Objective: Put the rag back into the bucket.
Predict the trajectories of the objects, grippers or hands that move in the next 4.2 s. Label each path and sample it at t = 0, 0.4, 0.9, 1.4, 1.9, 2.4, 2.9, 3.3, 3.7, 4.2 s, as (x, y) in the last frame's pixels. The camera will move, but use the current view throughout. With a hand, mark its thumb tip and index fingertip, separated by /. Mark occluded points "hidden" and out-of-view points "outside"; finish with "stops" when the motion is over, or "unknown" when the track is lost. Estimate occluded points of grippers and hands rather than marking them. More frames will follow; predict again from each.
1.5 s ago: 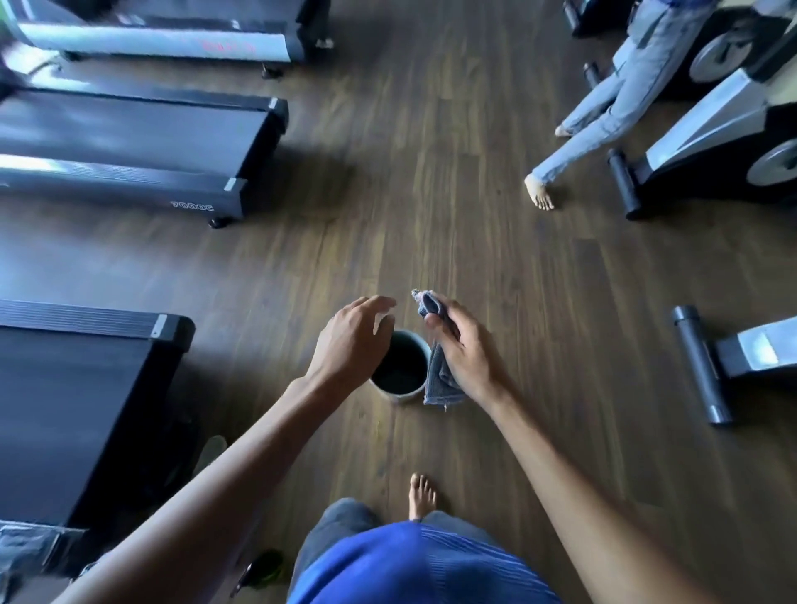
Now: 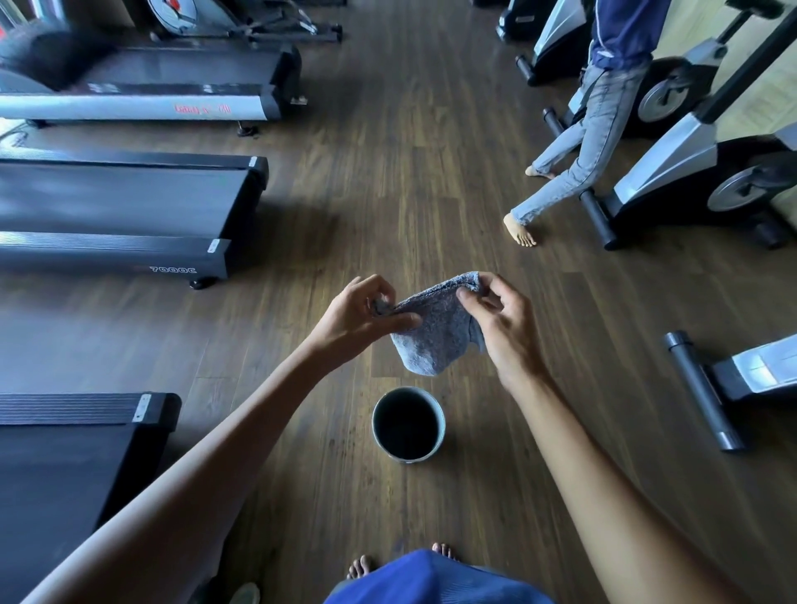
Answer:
gray rag: (435, 326) (429, 326) (404, 344) (412, 358) (424, 371) (421, 449) (408, 460) (408, 454) (408, 457) (406, 462)
left hand: (415, 324)/(391, 314) (408, 310)/(405, 300) (420, 311)/(423, 303) (431, 330)/(433, 320) (390, 341)/(391, 336) (385, 442)/(390, 437) (385, 459)/(386, 443) (386, 453)/(387, 442) stops
right hand: (461, 289)/(461, 289) (472, 299)/(472, 286) (454, 335)/(462, 309) (425, 357)/(430, 347) (434, 374)/(452, 383) (427, 453)/(444, 454) (416, 461)/(424, 464) (415, 458)/(422, 453) (413, 456)/(415, 451) (412, 470)/(408, 452)

